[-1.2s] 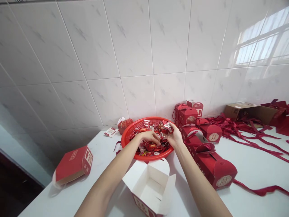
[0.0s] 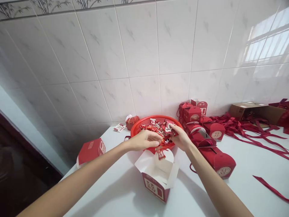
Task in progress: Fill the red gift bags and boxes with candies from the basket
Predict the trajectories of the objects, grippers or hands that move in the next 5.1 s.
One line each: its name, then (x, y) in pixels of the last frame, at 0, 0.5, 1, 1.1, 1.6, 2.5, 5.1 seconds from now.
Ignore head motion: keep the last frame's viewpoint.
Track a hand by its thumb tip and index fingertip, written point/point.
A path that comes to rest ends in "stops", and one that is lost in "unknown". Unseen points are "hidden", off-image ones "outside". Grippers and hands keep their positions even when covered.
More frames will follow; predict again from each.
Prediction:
red gift box with arched ends: (158, 176) (158, 178) (158, 179) (159, 180) (163, 195) (161, 192) (227, 143)
handful of red and white candies: (169, 130) (160, 182) (160, 182) (160, 182) (160, 182) hidden hidden
small red wrapped candy: (160, 153) (155, 177) hidden hidden hidden hidden hidden
left hand: (159, 143)/(164, 141) (147, 178)/(149, 161) (145, 183)/(149, 166) (145, 184)/(149, 167) (150, 211)/(156, 170) (161, 194)/(157, 164) unknown
right hand: (168, 123)/(166, 124) (158, 147)/(151, 149) (169, 154)/(169, 150) (172, 159)/(171, 155) (176, 188)/(165, 154) (161, 201)/(161, 181) (188, 143)/(187, 131)

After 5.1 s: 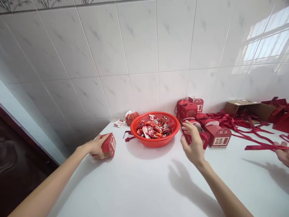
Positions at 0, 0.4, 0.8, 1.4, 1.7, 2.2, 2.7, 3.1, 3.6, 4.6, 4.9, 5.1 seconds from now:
red gift box with arched ends: hidden (141, 166) (156, 166) (154, 169) (154, 168) (155, 166) stops
dark wrapped candy: hidden hidden hidden hidden hidden hidden hidden hidden hidden (161, 129) (171, 125) (175, 131)
right hand: (183, 135)/(182, 124) (160, 153)/(158, 144) (164, 153)/(159, 149) (165, 150)/(161, 147) (167, 155)/(163, 147) (175, 142)/(170, 141) (173, 142)/(170, 142) (172, 142)/(170, 143) (171, 136)/(170, 135) (157, 128)/(157, 131) (172, 124)/(168, 122) (176, 126)/(175, 126)

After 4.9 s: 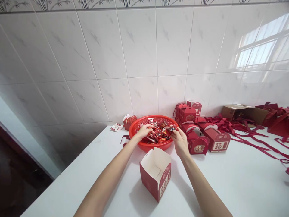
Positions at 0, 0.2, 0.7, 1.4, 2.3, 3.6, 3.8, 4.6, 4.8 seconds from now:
red gift box with arched ends: (156, 174) (156, 174) (156, 174) (156, 174) (156, 174) (157, 178) (157, 178) (155, 183) (155, 183)
dark wrapped candy: (172, 130) (176, 136) (174, 138) (173, 139) (173, 139) hidden hidden hidden hidden
red and gold snack packet: hidden hidden hidden (149, 134) (152, 155) (157, 175) (157, 175) hidden hidden
left hand: (155, 130)/(156, 127) (149, 130)/(151, 130) (144, 140)/(148, 137) (146, 134)/(144, 136) (155, 146)/(152, 150) (150, 168)/(154, 154) (151, 168)/(154, 156) (152, 167)/(151, 150) (153, 167)/(151, 163)
right hand: (172, 128)/(168, 127) (177, 131)/(175, 130) (174, 132)/(174, 133) (173, 133)/(171, 134) (173, 132)/(172, 133) (164, 151)/(162, 152) (168, 169)/(163, 159) (159, 177)/(159, 176) (155, 176)/(158, 171)

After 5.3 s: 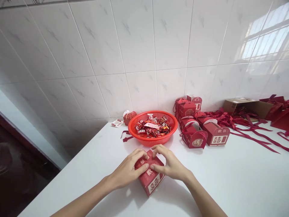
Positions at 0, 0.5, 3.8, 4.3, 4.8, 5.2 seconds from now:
red gift box with arched ends: (150, 173) (148, 169) (212, 149) stops
right hand: (151, 165)/(154, 159) (143, 182)/(146, 157) unknown

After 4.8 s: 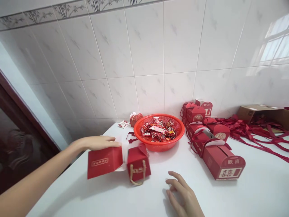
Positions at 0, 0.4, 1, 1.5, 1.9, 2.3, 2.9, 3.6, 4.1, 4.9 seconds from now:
red gift box with rope handle: hidden (149, 166) (148, 166) (152, 168) (151, 175) (150, 177) (153, 175) (157, 172) stops
red gift box with arched ends: hidden (117, 155) (106, 151) stops
right hand: (170, 188)/(166, 186) (160, 163)/(159, 152) (164, 154)/(158, 149) (167, 158)/(157, 157) (165, 161)/(154, 159) (158, 162)/(157, 172) (167, 191)/(158, 157) (174, 146)/(171, 147) (173, 147)/(170, 149) (173, 146)/(170, 150)

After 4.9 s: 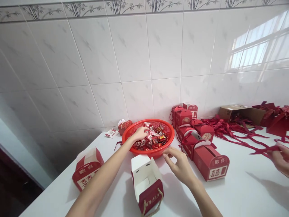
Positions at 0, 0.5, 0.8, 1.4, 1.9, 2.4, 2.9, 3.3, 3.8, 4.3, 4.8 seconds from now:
red gift box with rope handle: (147, 185) (147, 185) (147, 185) (147, 185) (147, 185) (147, 185) (147, 191) (150, 193) (150, 199) (151, 201) (151, 196)
red polka-dot candy packet: (148, 131) (166, 141) (168, 144) (154, 157) (146, 170) (141, 170) (146, 178) (146, 178) hidden hidden hidden
left hand: (148, 135)/(151, 130) (163, 140)/(165, 134) (162, 144)/(165, 139) (148, 160)/(151, 147) (144, 159)/(145, 155) (145, 165)/(148, 159) (142, 170)/(145, 159) (139, 179)/(145, 161) (147, 204)/(153, 181) (150, 190)/(157, 173) (149, 187)/(152, 175)
right hand: (164, 153)/(161, 158) (167, 147)/(169, 138) (169, 148)/(170, 142) (156, 161)/(156, 152) (153, 168)/(151, 166) (154, 170)/(151, 168) (156, 166)/(156, 165) (153, 171)/(153, 160) (159, 173)/(153, 167) (152, 175)/(153, 178) (159, 157)/(168, 167)

